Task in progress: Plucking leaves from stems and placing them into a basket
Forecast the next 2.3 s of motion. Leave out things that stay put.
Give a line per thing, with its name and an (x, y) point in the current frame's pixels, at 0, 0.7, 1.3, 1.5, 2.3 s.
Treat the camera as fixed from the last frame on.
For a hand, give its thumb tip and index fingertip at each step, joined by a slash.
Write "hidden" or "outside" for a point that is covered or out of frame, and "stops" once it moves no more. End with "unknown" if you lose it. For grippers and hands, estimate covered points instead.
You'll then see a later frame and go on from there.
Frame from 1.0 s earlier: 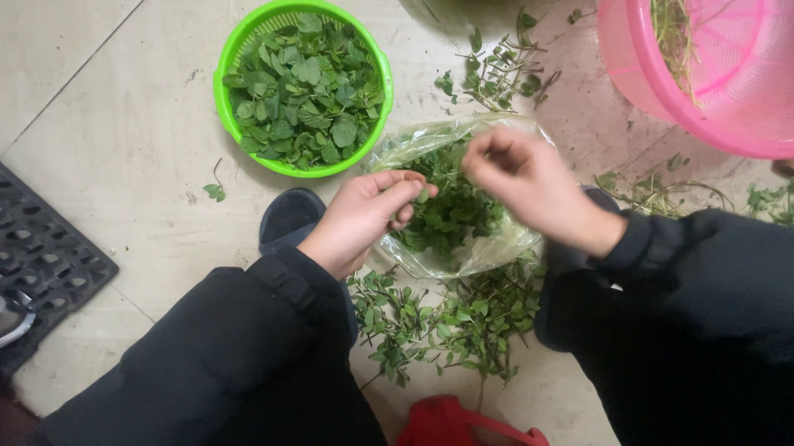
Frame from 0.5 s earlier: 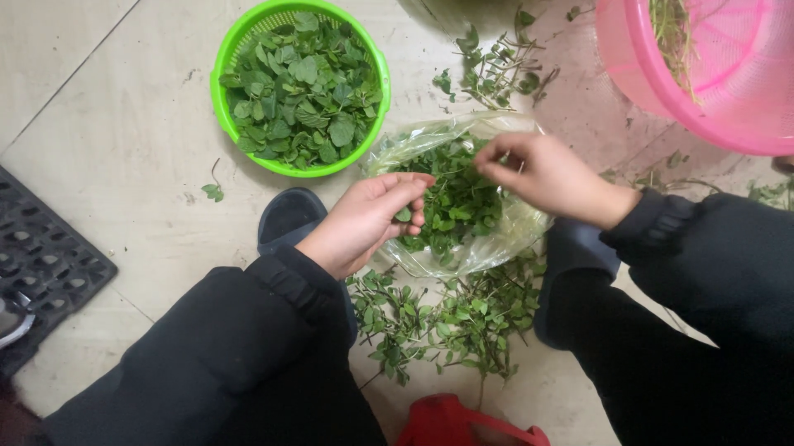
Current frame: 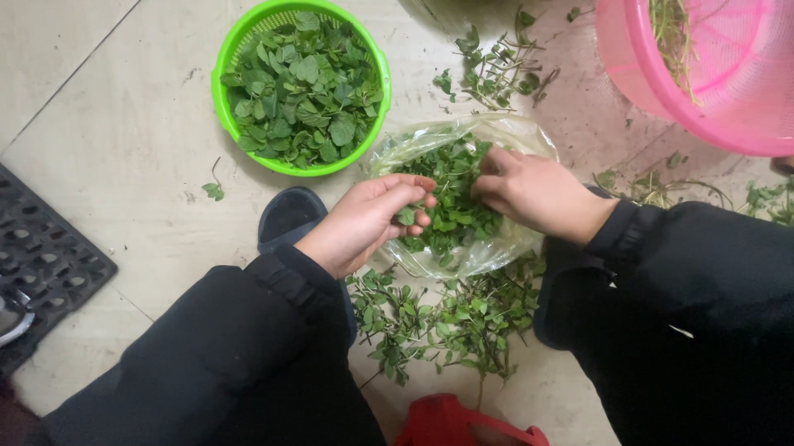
leafy green sprig: hidden (466, 182) (447, 213) (448, 204) (449, 195)
small bunch of plucked leaves: (406, 216) (387, 190) (392, 198) stops
left hand: (417, 191)/(433, 186) (412, 182)/(418, 182) (421, 172)/(428, 200) (435, 198)/(440, 190) (426, 206)/(432, 200)
right hand: (490, 196)/(480, 190) (482, 194)/(487, 190) (465, 208)/(465, 208) (468, 190)/(466, 194) (467, 185)/(467, 182)

